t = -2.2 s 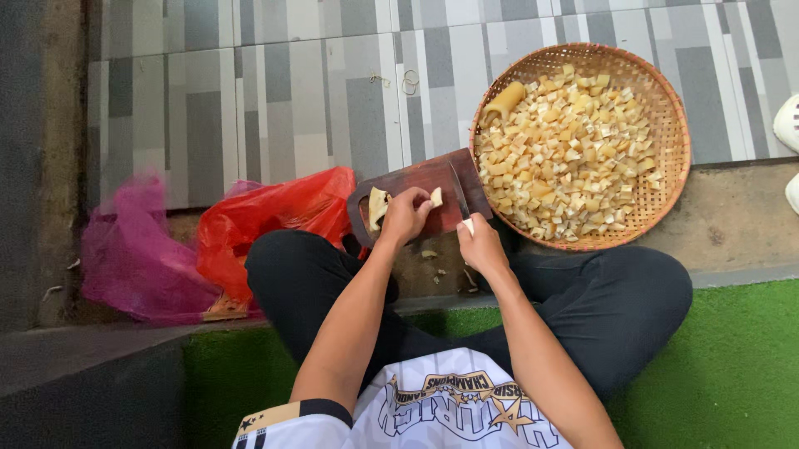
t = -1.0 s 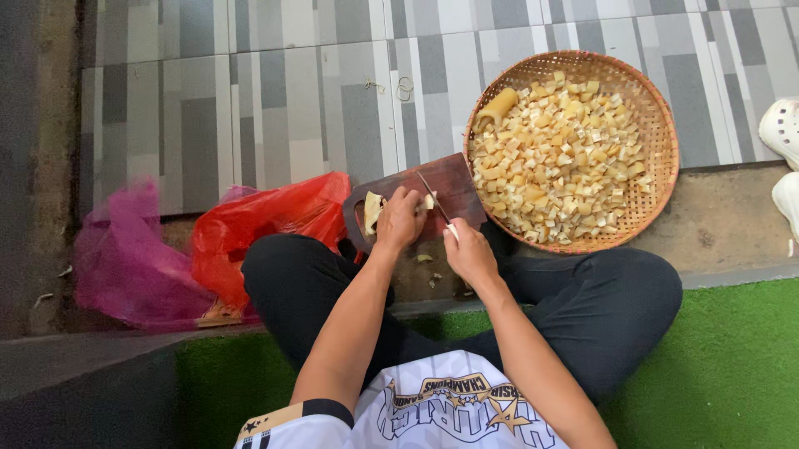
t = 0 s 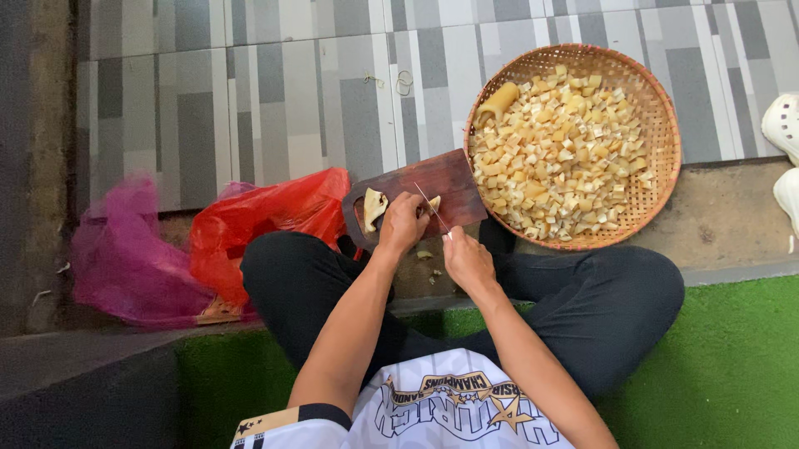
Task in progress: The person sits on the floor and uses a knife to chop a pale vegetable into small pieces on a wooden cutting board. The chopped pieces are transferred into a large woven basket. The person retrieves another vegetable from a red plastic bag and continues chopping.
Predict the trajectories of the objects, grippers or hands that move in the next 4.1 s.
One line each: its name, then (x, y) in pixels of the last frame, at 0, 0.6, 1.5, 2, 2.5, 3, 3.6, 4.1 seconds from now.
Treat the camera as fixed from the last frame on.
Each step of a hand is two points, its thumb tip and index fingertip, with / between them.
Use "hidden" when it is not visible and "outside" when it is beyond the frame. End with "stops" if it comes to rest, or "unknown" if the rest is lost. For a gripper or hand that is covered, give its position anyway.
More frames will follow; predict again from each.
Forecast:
white-handled knife: (434, 212) (436, 214) (444, 219) (449, 223) (440, 207) (430, 216) (436, 226) (441, 230)
pale vegetable wedge: (373, 207) (373, 207) (373, 207) (381, 205) (420, 206) stops
left hand: (427, 212)/(424, 207) (427, 215)/(429, 208) (419, 202)/(421, 191) (381, 211)/(367, 194) (411, 208)/(413, 194) (410, 206)/(411, 199) (417, 213)/(411, 201) (416, 217)/(413, 200)
right hand: (445, 236)/(455, 241) (444, 237)/(453, 242) (448, 243)/(458, 250) (461, 239)/(466, 240) (449, 232)/(457, 234) (440, 239)/(450, 242) (447, 254)/(456, 254) (453, 256)/(462, 257)

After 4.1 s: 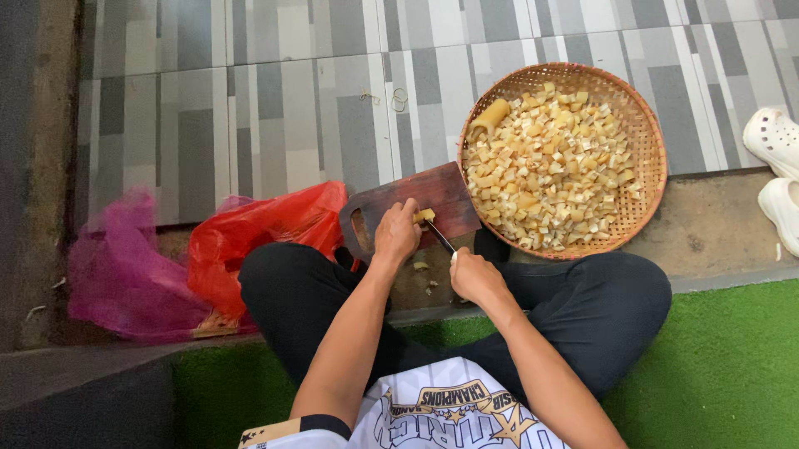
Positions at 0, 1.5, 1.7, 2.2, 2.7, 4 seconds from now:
white-handled knife: (442, 238) (443, 237) (445, 238) (440, 237) (604, 209) (439, 233)
right hand: (454, 263)/(463, 264) (455, 261)/(464, 264) (458, 259)/(467, 262) (451, 259)/(459, 261) (572, 212)/(561, 218) (441, 263)/(450, 262)

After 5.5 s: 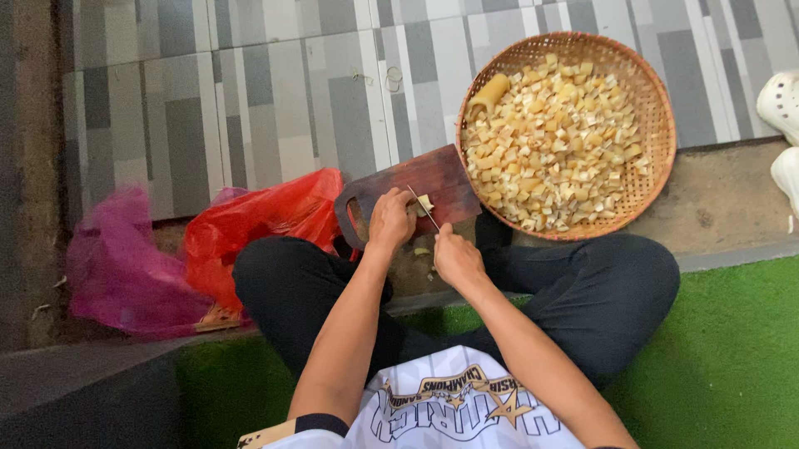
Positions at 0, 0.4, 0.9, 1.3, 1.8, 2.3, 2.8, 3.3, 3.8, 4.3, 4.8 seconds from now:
white-handled knife: (427, 213) (431, 219) (438, 232) (434, 222) (436, 217) (422, 220) (417, 220) (426, 221) (617, 210) (661, 192) (701, 176)
left hand: (410, 212)/(412, 201) (412, 209)/(414, 199) (413, 210)/(412, 200) (411, 216)/(415, 205) (402, 205)/(399, 200) (407, 217)/(403, 212) (409, 220)/(404, 211) (408, 216)/(404, 204) (510, 206)/(518, 179) (431, 236)/(433, 208) (428, 240)/(427, 212)
right hand: (436, 236)/(446, 241) (439, 244)/(449, 247) (446, 258)/(455, 261) (441, 246)/(449, 248) (440, 240)/(449, 243) (432, 247)/(442, 250) (435, 257)/(438, 251) (437, 247)/(444, 246) (594, 242)/(589, 238) (682, 379)/(672, 382) (689, 211)/(692, 219)

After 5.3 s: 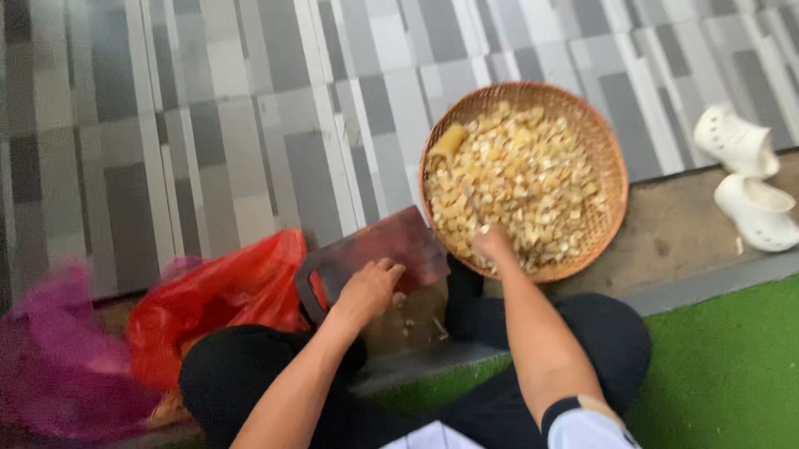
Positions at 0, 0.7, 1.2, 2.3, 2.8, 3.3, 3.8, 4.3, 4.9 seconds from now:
white-handled knife: (477, 212) (441, 149) hidden (498, 161) (488, 173) (433, 243) (414, 245) stops
large yellow tube-shaped vegetable piece: (447, 143) (447, 143) (442, 130) (481, 152) (469, 208) (404, 264) (408, 256) stops
left hand: (400, 295)/(401, 264) (400, 297)/(398, 267) (403, 299)/(400, 270) (69, 120)/(90, 36) (378, 225)/(381, 204) (396, 262)/(385, 242) (406, 263)/(388, 233) stops
right hand: (477, 218)/(481, 217) (445, 171)/(453, 151) (452, 157)/(451, 150) (473, 170)/(480, 171) (467, 201)/(473, 197) (434, 267)/(439, 266) (425, 276)/(432, 274) (423, 277)/(433, 279) (418, 270)/(428, 272)

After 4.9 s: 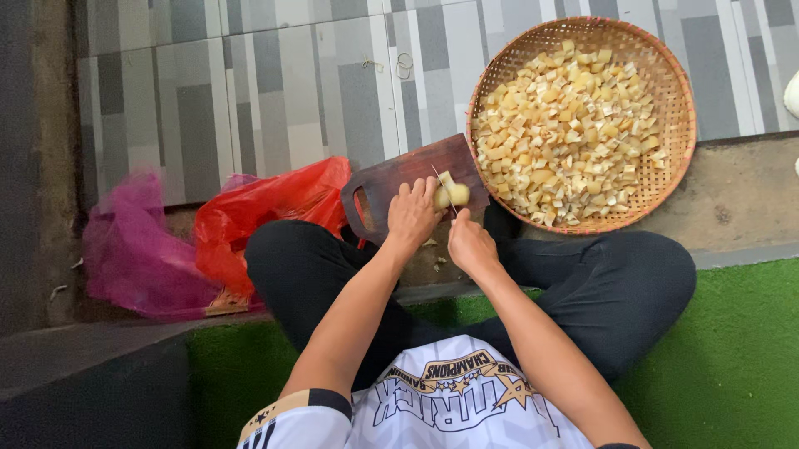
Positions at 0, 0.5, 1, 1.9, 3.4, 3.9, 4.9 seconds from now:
white-handled knife: (448, 196) (474, 194) (459, 105) (432, 186) (495, 180) (432, 186) (428, 194)
large yellow tube-shaped vegetable piece: (447, 195) (434, 198) (427, 215) (427, 187) (427, 199) (427, 192) (424, 187)
left hand: (445, 214)/(432, 183) (446, 211)/(430, 184) (456, 170)/(433, 133) (433, 206)/(416, 186) (429, 216)/(420, 177) (434, 211)/(411, 172) (429, 205)/(413, 181)
right hand: (453, 221)/(463, 225) (472, 216)/(481, 219) (465, 135)/(475, 140) (443, 216)/(454, 220) (487, 195)/(497, 198) (440, 216)/(452, 216) (437, 220)/(448, 222)

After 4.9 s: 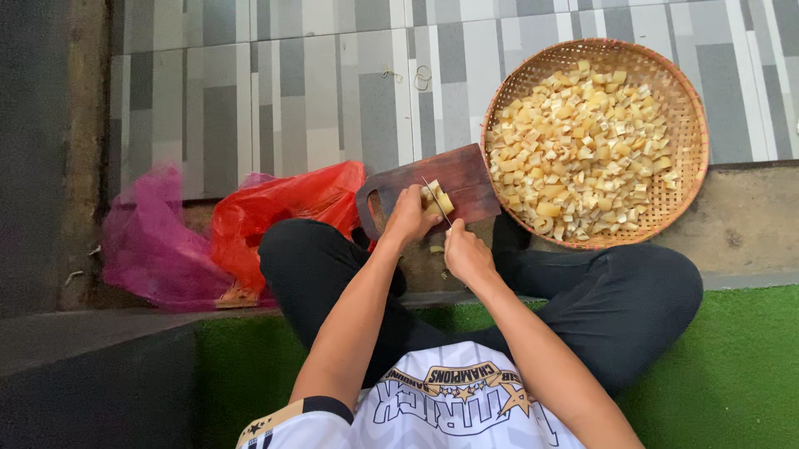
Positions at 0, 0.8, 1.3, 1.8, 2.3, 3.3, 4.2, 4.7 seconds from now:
white-handled knife: (439, 206) (483, 200) (455, 197) (450, 201) (451, 204) (454, 215) (448, 210) (450, 207)
left hand: (439, 217)/(425, 193) (440, 218)/(434, 176) (440, 217)/(439, 198) (441, 209)/(440, 203) (442, 209)/(438, 200) (442, 210)/(425, 187) (425, 205)/(432, 200) (429, 205)/(432, 199)
right hand: (447, 233)/(458, 235) (480, 221)/(491, 222) (465, 225)/(475, 227) (460, 230)/(473, 232) (462, 232)/(474, 234) (458, 229)/(468, 230) (458, 234)/(470, 239) (458, 236)/(469, 240)

